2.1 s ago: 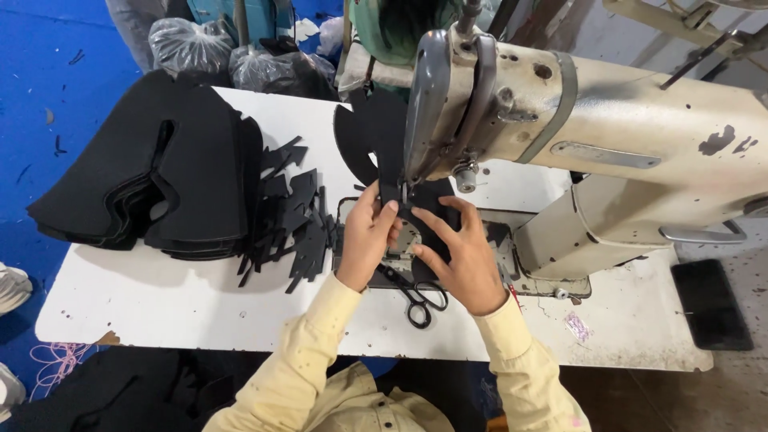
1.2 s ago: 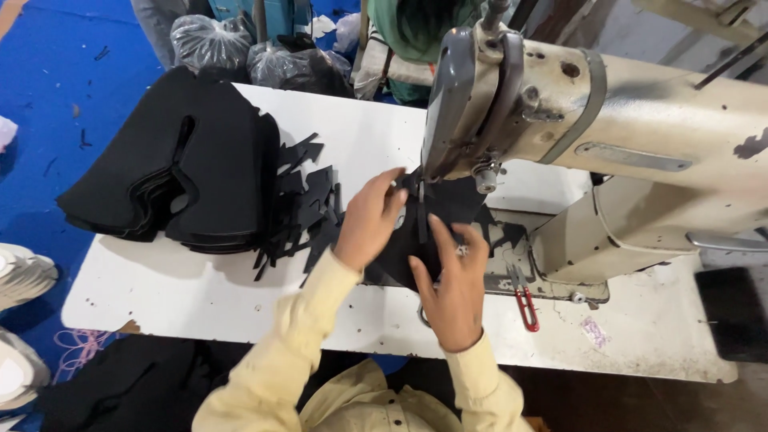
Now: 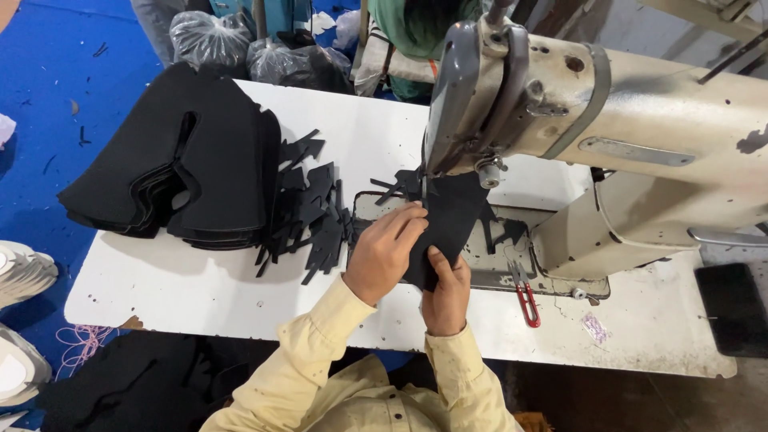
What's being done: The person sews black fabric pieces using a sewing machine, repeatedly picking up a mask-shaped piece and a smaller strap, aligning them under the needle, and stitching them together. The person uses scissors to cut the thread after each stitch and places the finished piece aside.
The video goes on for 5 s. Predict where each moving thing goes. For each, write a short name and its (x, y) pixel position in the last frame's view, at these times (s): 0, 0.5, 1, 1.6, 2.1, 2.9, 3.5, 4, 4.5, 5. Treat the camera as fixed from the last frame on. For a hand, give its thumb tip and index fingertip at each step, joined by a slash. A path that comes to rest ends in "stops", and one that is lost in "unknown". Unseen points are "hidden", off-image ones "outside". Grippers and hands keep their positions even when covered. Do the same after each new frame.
black mask-shaped fabric piece with strap: (444, 210) (444, 214) (445, 205) (444, 205) (441, 198) (436, 191) (385, 164) (392, 184) (384, 231) (383, 227)
metal sewing machine lever: (731, 238) (731, 238) (731, 238) (731, 238) (731, 238) (731, 238) (720, 241) (717, 254) (739, 236) (739, 236)
left hand: (412, 229)/(419, 222) (411, 230)/(417, 225) (407, 239)/(419, 223) (420, 210)/(402, 187) (418, 202)/(404, 184) (415, 200)/(401, 185) (397, 217)/(392, 201) (396, 145)/(379, 138) (370, 229)/(355, 209) (374, 240)/(353, 217)
right hand: (436, 250)/(430, 241) (436, 251)/(431, 238) (433, 235)/(428, 225) (426, 238)/(421, 236) (424, 229)/(419, 226) (427, 207)/(422, 222) (663, 244)/(704, 223) (632, 249)/(696, 236) (443, 205)/(459, 178) (442, 208)/(459, 182)

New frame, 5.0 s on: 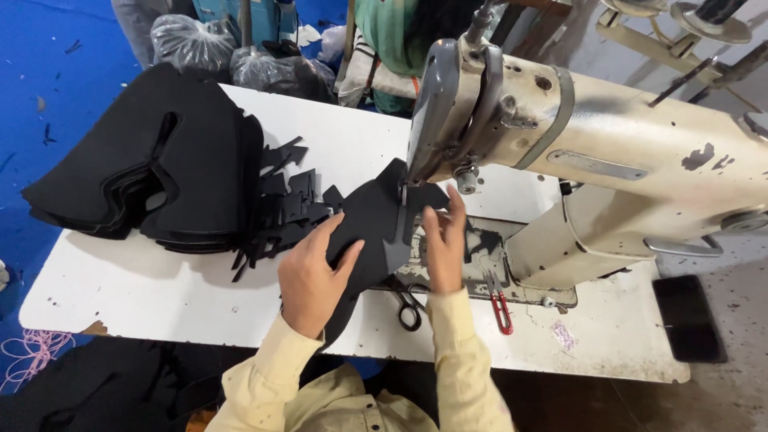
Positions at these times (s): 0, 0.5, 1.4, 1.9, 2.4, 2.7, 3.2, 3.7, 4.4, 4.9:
black mask-shaped fabric piece with strap: (366, 230) (368, 232) (366, 205) (346, 192) (356, 164) (371, 152) (367, 162) stops
black mask-shaped fabric piece: (151, 146) (151, 146) (151, 146) (151, 146) (151, 146) (151, 146) (151, 146) (154, 146) (308, 275) (479, 306)
left hand: (357, 243)/(337, 219) (359, 260)/(339, 230) (360, 203)/(346, 177) (394, 249)/(381, 216) (399, 204)/(390, 179) (406, 192)/(398, 164) (355, 214)/(340, 186) (136, 140)/(68, 112) (215, 302)/(191, 271) (461, 273)/(453, 252)
right hand: (422, 214)/(438, 189) (415, 247)/(411, 260) (418, 204)/(436, 187) (412, 209)/(431, 183) (462, 246)/(468, 217) (614, 244)/(647, 234) (452, 281)/(454, 258) (389, 316)/(378, 312) (399, 344)/(375, 346) (432, 315)/(430, 333)

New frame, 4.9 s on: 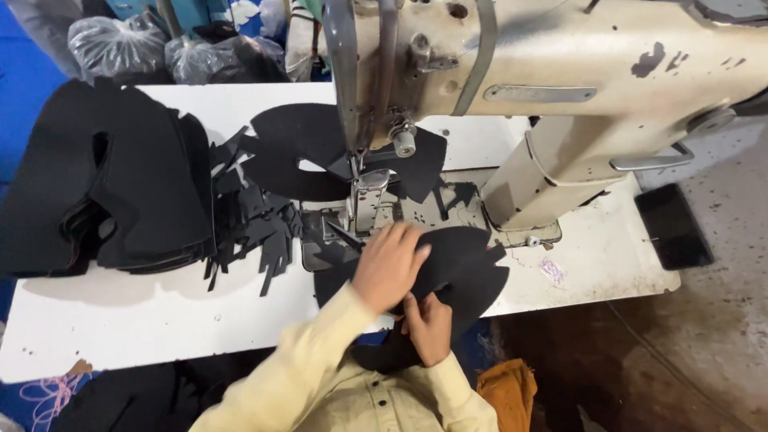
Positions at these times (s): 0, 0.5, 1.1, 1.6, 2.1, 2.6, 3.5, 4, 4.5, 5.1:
black mask-shaped fabric piece: (438, 282) (444, 275) (448, 276) (446, 285) (403, 299) (356, 273) (366, 270) (366, 284) (388, 291) (392, 284)
small black fabric strap: hidden hidden hidden hidden hidden hidden hidden hidden (214, 265) (205, 288)
bunch of small black fabric cutouts: (455, 196) (455, 196) (460, 195) (451, 198) (361, 237) (306, 252) stops
left hand: (426, 248)/(417, 228) (423, 181)/(415, 176) (454, 202)/(468, 195) (449, 208)/(451, 205) (338, 268)/(338, 255) (339, 289)/(319, 257) (307, 271)/(286, 246) (352, 258)/(350, 235) (223, 275)/(205, 264) (209, 288)/(173, 277)
right hand: (408, 294)/(409, 312) (408, 293)/(411, 308) (406, 294)/(410, 298) (406, 295)/(411, 306) (397, 310)/(402, 325) (396, 288)/(388, 285) (388, 294)/(381, 273) (429, 316)/(435, 286) (446, 325)/(441, 287) (439, 320)/(437, 285)

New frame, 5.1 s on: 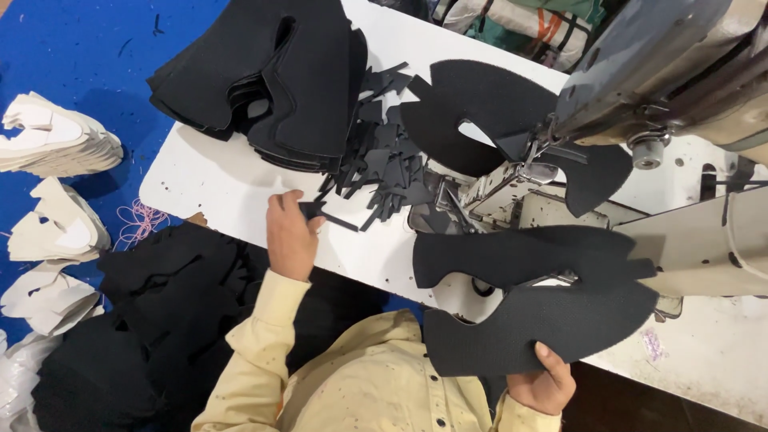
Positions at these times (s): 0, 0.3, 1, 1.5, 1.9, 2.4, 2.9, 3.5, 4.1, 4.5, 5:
black mask-shaped fabric piece: (534, 298) (532, 289) (513, 280) (510, 281) (511, 281) (512, 281) (515, 283) (515, 283) (518, 287) (568, 276) (542, 218)
small black fabric strap: (322, 216) (313, 211) (468, 299) (446, 284) (470, 295) (479, 295) (487, 295) (484, 294) (477, 299) (493, 265) (497, 199)
left hand: (325, 217)/(300, 195) (314, 222)/(292, 207) (467, 288)/(477, 280) (443, 274)/(451, 266) (470, 286)/(466, 280) (479, 289)/(468, 284) (486, 290)/(485, 263) (483, 288)/(490, 270) (479, 289)/(475, 281) (502, 255)/(489, 256) (503, 186)/(493, 190)
right hand: (541, 347)/(544, 308) (536, 336)/(539, 297) (507, 325)/(519, 290) (504, 325)/(518, 285) (503, 326)/(514, 290) (502, 329)/(510, 294) (503, 328)/(511, 292) (503, 328)/(511, 291) (501, 335)/(510, 299) (522, 303)/(542, 277) (532, 233)/(550, 209)

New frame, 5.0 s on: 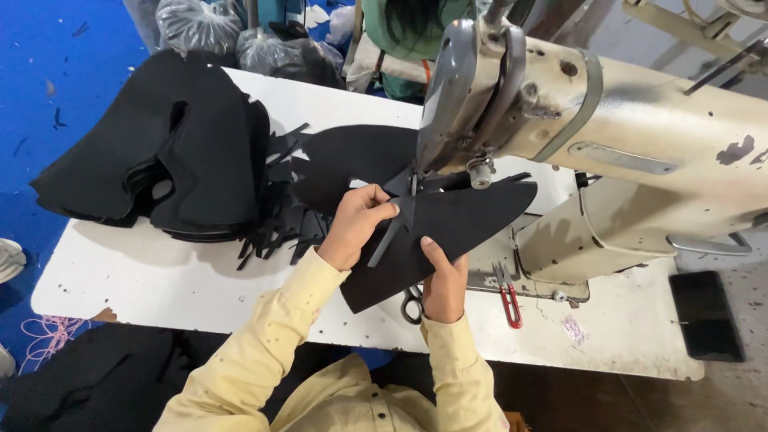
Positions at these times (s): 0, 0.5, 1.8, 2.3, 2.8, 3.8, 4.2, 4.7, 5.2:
black mask-shaped fabric piece with strap: (358, 158) (358, 158) (358, 158) (358, 158) (358, 158) (327, 199) (326, 177) (323, 189) (370, 60)
black mask-shaped fabric piece: (438, 228) (455, 238) (419, 224) (417, 192) (405, 180) (369, 236) (369, 236) (369, 236) (414, 216)
small black fabric strap: (398, 220) (409, 222) (390, 212) (397, 188) (397, 180) (380, 213) stops
black scissors: (413, 304) (413, 304) (413, 304) (413, 304) (413, 304) (413, 304) (387, 290) (363, 264) (385, 278)
left hand: (396, 207)/(389, 212) (399, 205)/(392, 209) (396, 192)/(388, 195) (398, 172)/(392, 175) (397, 170)/(390, 173) (337, 158)/(313, 139) (297, 208)/(273, 213) (288, 230)/(268, 235) (369, 179)/(374, 202)
right hand: (427, 242)/(440, 219) (431, 239)/(440, 217) (419, 239)/(413, 211) (420, 227)/(416, 196) (621, 262)/(657, 240) (439, 317)/(437, 297) (399, 325)/(405, 316) (360, 288)/(368, 291) (408, 307)/(409, 294)

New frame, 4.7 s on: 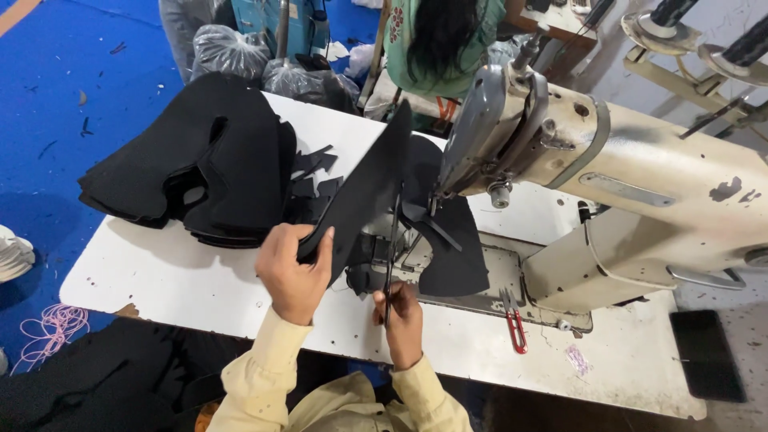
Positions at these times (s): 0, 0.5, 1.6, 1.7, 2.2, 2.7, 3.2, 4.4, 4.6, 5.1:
black mask-shaped fabric piece with strap: (364, 192) (403, 85) hidden hidden hidden hidden hidden hidden hidden hidden
black mask-shaped fabric piece: (439, 228) (443, 220) (409, 179) (411, 175) (458, 175) (458, 209) (458, 221) (452, 212) stops
small black fabric strap: (422, 218) (422, 218) (451, 198) (453, 196) (455, 188) (450, 192) (459, 192) (438, 195) (436, 192) (439, 185)
black scissors: (391, 264) (410, 279) (461, 266) stops
left hand: (326, 228)/(309, 231) (395, 190)/(396, 212) (431, 220)/(430, 220) (431, 217)/(431, 216) (428, 195)/(435, 195) (423, 191)/(423, 184) (429, 230)/(427, 225) (425, 216)/(412, 197) (421, 220)/(411, 199) (419, 212)/(412, 191)
right hand: (378, 292)/(385, 296) (422, 314)/(424, 301) (462, 228)/(453, 205) (463, 228)/(453, 205) (441, 250)/(449, 212) (428, 260)/(441, 223) (439, 258)/(426, 245) (427, 241)/(417, 241) (426, 234)/(417, 235) (435, 223)/(420, 228)

